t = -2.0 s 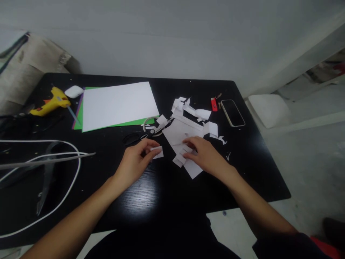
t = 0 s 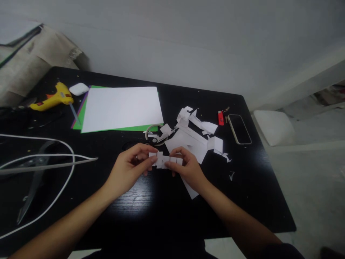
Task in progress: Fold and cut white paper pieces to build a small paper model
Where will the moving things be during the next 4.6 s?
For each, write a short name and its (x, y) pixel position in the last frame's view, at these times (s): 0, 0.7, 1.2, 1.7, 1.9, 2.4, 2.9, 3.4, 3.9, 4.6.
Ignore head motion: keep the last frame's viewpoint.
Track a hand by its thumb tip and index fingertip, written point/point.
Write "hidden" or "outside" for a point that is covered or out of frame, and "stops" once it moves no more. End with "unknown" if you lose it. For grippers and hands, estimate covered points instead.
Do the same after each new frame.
small folded white paper piece: (154, 158) (158, 161) (160, 164) (158, 169) (152, 172) stops
creased white paper strip: (170, 162) (174, 162) (177, 163) (173, 169) (167, 172) (155, 177) stops
black-handled scissors: (153, 140) (153, 140) (153, 140) (153, 140) (153, 140) (150, 142) (144, 127) (133, 121) (120, 118) (107, 121)
small square white paper scrap: (165, 130) (165, 130) (165, 130) (165, 130) (165, 130) (165, 130) (165, 129) (164, 131) (157, 131) (142, 138)
left hand: (157, 158)/(157, 152) (159, 162)/(160, 156) (161, 170)/(167, 157) (161, 174)/(164, 163) (159, 168)/(158, 153) (140, 150)/(139, 147) (137, 142)/(134, 135) (143, 143)/(139, 141) (133, 132)/(134, 141) (139, 138)/(133, 133)
right hand: (164, 163)/(171, 156) (164, 166)/(167, 158) (164, 164)/(169, 158) (168, 161)/(166, 160) (170, 155)/(165, 154) (169, 136)/(163, 137) (168, 132)/(163, 125) (163, 137)/(161, 130) (160, 130)/(159, 131) (167, 122)/(164, 125)

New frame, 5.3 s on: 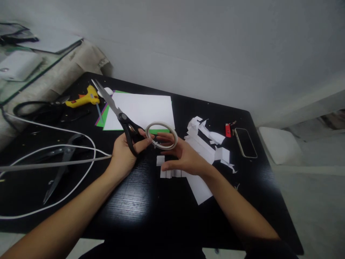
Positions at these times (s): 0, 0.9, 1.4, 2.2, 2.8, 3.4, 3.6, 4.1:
black-handled scissors: (123, 119) (117, 118) (127, 124) (139, 125) (138, 124) (139, 123) (137, 123) (140, 123)
thin white tape roll: (162, 136) (160, 130) (165, 135) (164, 147) (161, 150) (161, 145) (159, 144) (157, 145)
small square white paper scrap: (161, 160) (161, 161) (168, 144) stops
left hand: (152, 138)/(146, 134) (151, 137)/(142, 134) (158, 143)/(150, 140) (164, 152)/(157, 146) (157, 143)/(154, 141) (161, 150)/(156, 144) (160, 149)/(155, 143) (158, 143)/(154, 146)
right hand: (159, 170)/(157, 135) (158, 165)/(160, 160) (180, 135)/(178, 124) (157, 162)/(162, 134) (156, 167)/(156, 134) (158, 157)/(161, 139) (160, 155)/(160, 147) (159, 158)/(154, 147)

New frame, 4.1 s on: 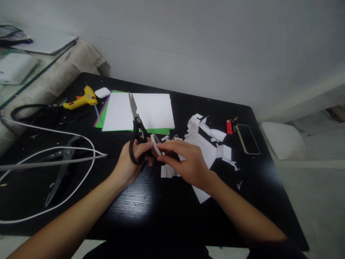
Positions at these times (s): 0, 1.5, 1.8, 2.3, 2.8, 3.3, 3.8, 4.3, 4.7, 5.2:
black-handled scissors: (137, 123) (136, 125) (136, 125) (137, 125) (136, 125) (141, 127) (148, 125) (154, 134) stops
thin white tape roll: (156, 145) (156, 143) (156, 142) (155, 143) (158, 145) (162, 156) (175, 138) (181, 143) (179, 146) (171, 152)
left hand: (156, 143)/(154, 146) (156, 146)/(152, 145) (157, 146)/(152, 145) (156, 145)/(152, 145) (158, 145)/(153, 143) (156, 145)/(155, 145) (161, 145)/(154, 146) (147, 142)/(145, 136) (145, 143)/(143, 134) (168, 153)/(169, 157)
right hand: (159, 158)/(153, 148) (163, 153)/(156, 155) (162, 154)/(155, 151) (162, 154)/(154, 152) (164, 155)/(155, 148) (156, 180)/(150, 141) (162, 153)/(173, 125) (173, 148)/(178, 131) (166, 161)/(175, 134) (159, 163)/(169, 138)

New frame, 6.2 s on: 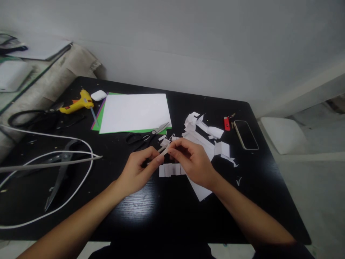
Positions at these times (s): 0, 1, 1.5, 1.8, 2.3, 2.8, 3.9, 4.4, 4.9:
small folded white paper piece: (162, 170) (162, 171) (171, 156) (176, 155) (175, 156) (181, 153) (174, 160) stops
thin white tape roll: (158, 155) (147, 150) (147, 155) (154, 162) (156, 163) (154, 164) (158, 165) stops
left hand: (162, 156)/(159, 165) (156, 144)/(153, 144) (157, 150)/(157, 150) (163, 160)/(163, 158) (169, 163)/(165, 164) (168, 160)/(163, 160) (167, 164)/(166, 164) stops
right hand: (168, 149)/(169, 154) (164, 179)/(156, 167) (175, 150)/(172, 152) (178, 150)/(176, 152) (173, 159)/(174, 154) (183, 152)/(185, 149) (173, 162)/(171, 160) (173, 162)/(171, 160) (171, 164)/(170, 161)

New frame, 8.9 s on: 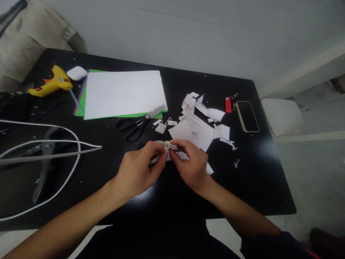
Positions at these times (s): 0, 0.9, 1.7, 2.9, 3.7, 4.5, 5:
small folded white paper piece: (171, 146) (171, 146) (171, 146) (174, 141) (173, 142) (168, 140) (167, 140)
left hand: (164, 155)/(163, 151) (164, 157)/(164, 155) (166, 160)/(165, 159) (161, 156)/(160, 154) (162, 155)/(161, 155) stops
right hand: (173, 147)/(169, 143) (173, 147)/(167, 143) (174, 148)/(168, 143) (171, 143)/(173, 137) (172, 142)/(180, 145) (170, 146)/(169, 140) (169, 147)/(169, 139)

